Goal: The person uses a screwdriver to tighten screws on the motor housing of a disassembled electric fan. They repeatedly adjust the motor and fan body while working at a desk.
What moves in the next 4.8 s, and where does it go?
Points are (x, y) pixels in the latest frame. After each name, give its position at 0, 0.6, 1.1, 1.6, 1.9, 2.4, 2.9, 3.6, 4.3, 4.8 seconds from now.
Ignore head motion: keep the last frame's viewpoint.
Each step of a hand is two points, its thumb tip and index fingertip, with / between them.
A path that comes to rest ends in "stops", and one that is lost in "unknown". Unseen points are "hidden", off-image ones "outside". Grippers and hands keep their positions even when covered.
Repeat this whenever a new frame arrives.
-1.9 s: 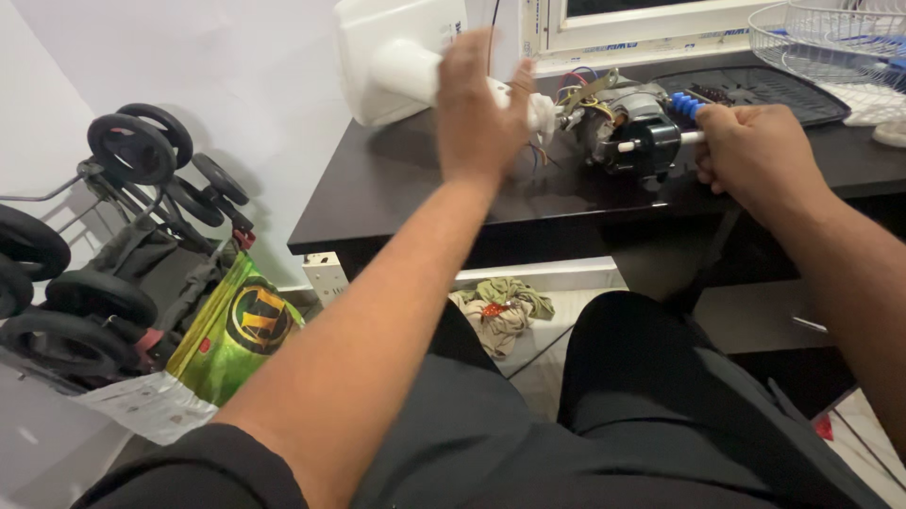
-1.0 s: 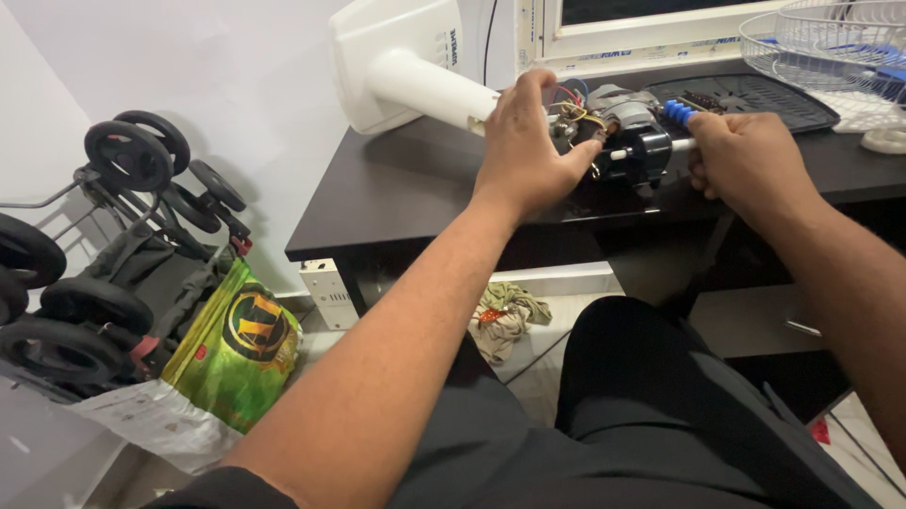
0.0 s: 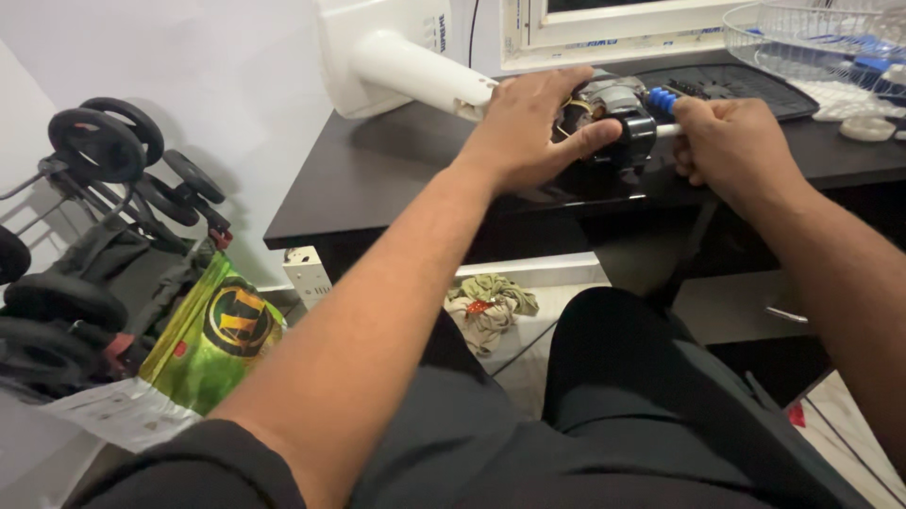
small blue screwdriver: hidden hidden hidden hidden hidden (764, 42) hidden hidden hidden (662, 100)
left hand: (614, 134)/(587, 68) (639, 56)/(575, 103) (619, 64)/(593, 93) (610, 62)/(596, 86) (609, 63)/(597, 86) (596, 58)/(586, 86) (599, 68)/(581, 83) stops
right hand: (678, 103)/(675, 146) (672, 106)/(672, 150) (656, 123)/(652, 124) (640, 92)/(650, 101) (639, 93)/(659, 104) (723, 67)/(732, 56) (702, 102)/(692, 102) (684, 104)/(673, 110) (682, 107)/(676, 116) (674, 85)/(667, 101)

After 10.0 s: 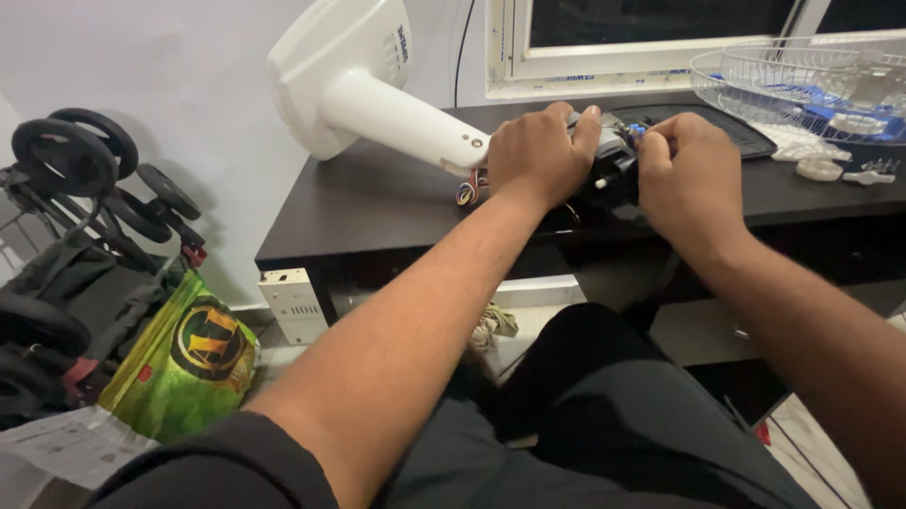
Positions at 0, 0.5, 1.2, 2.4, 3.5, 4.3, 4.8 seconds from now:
right hand: (649, 130)/(650, 143) (643, 134)/(649, 140) (636, 135)/(641, 153) (634, 127)/(641, 142) (642, 132)/(654, 130) (642, 117)/(627, 131) (651, 121)/(656, 150)

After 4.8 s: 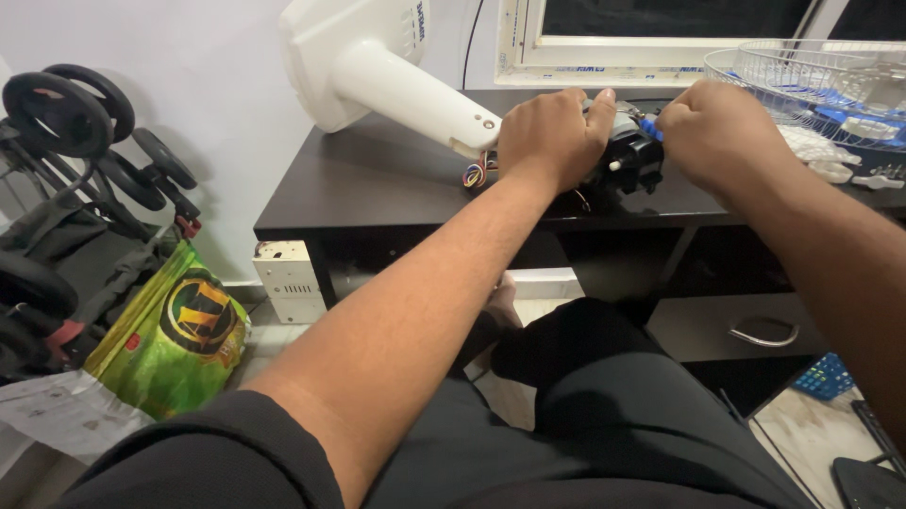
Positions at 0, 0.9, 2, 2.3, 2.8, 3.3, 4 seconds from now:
right hand: (669, 119)/(670, 149) (658, 126)/(662, 135) (660, 127)/(670, 140) (660, 131)/(660, 164) (657, 128)/(664, 153) (661, 125)/(665, 157) (666, 124)/(679, 141)

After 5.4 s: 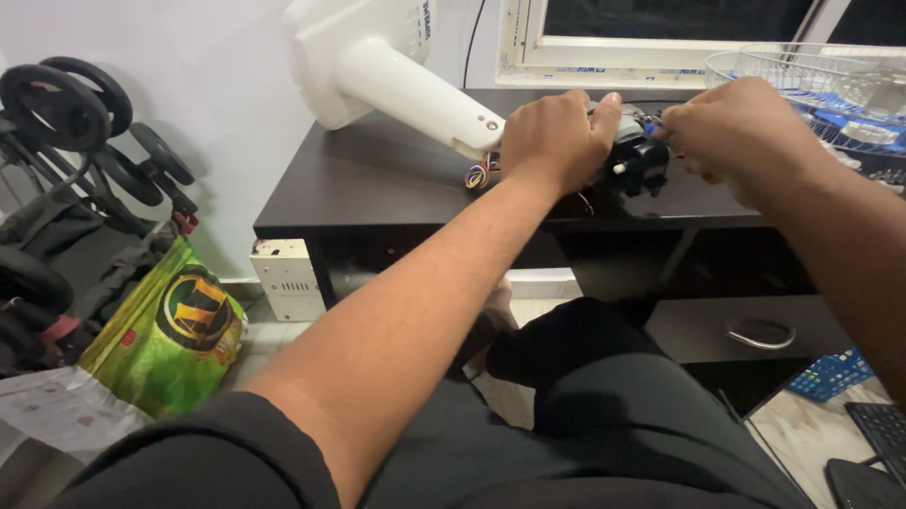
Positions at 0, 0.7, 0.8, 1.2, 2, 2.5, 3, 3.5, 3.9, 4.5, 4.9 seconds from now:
small blue screwdriver: (651, 127) (649, 130) (649, 129) (648, 131) (664, 138) (682, 141) (685, 151) (664, 136) (662, 136) (678, 145) (669, 139)
right hand: (665, 126)/(664, 152) (667, 115)/(658, 138) (660, 117)/(660, 140) (655, 128)/(671, 127) (672, 115)/(665, 134) (664, 116)/(670, 139) (660, 121)/(676, 146) (662, 123)/(680, 150) (657, 131)/(684, 157) stops

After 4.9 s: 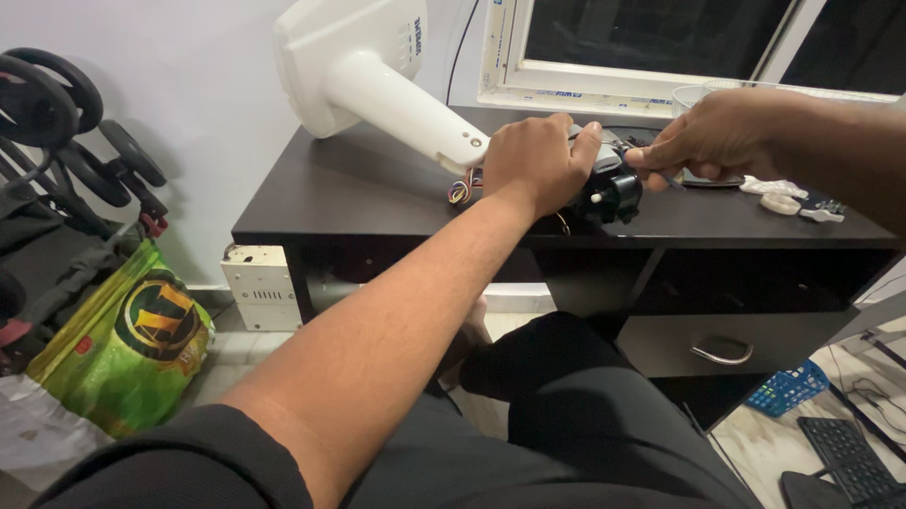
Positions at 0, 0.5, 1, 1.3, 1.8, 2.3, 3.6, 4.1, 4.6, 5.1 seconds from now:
small blue screwdriver: (640, 163) (629, 151) (640, 157) (640, 159) (630, 156) stops
right hand: (630, 160)/(659, 183) (637, 154)/(647, 174) (637, 150)/(656, 173) (636, 152)/(658, 176) (639, 166)/(650, 176) (640, 160)/(645, 165) (640, 156)/(661, 175) (634, 159)/(671, 162) (634, 147)/(642, 156) (642, 136)/(633, 158)

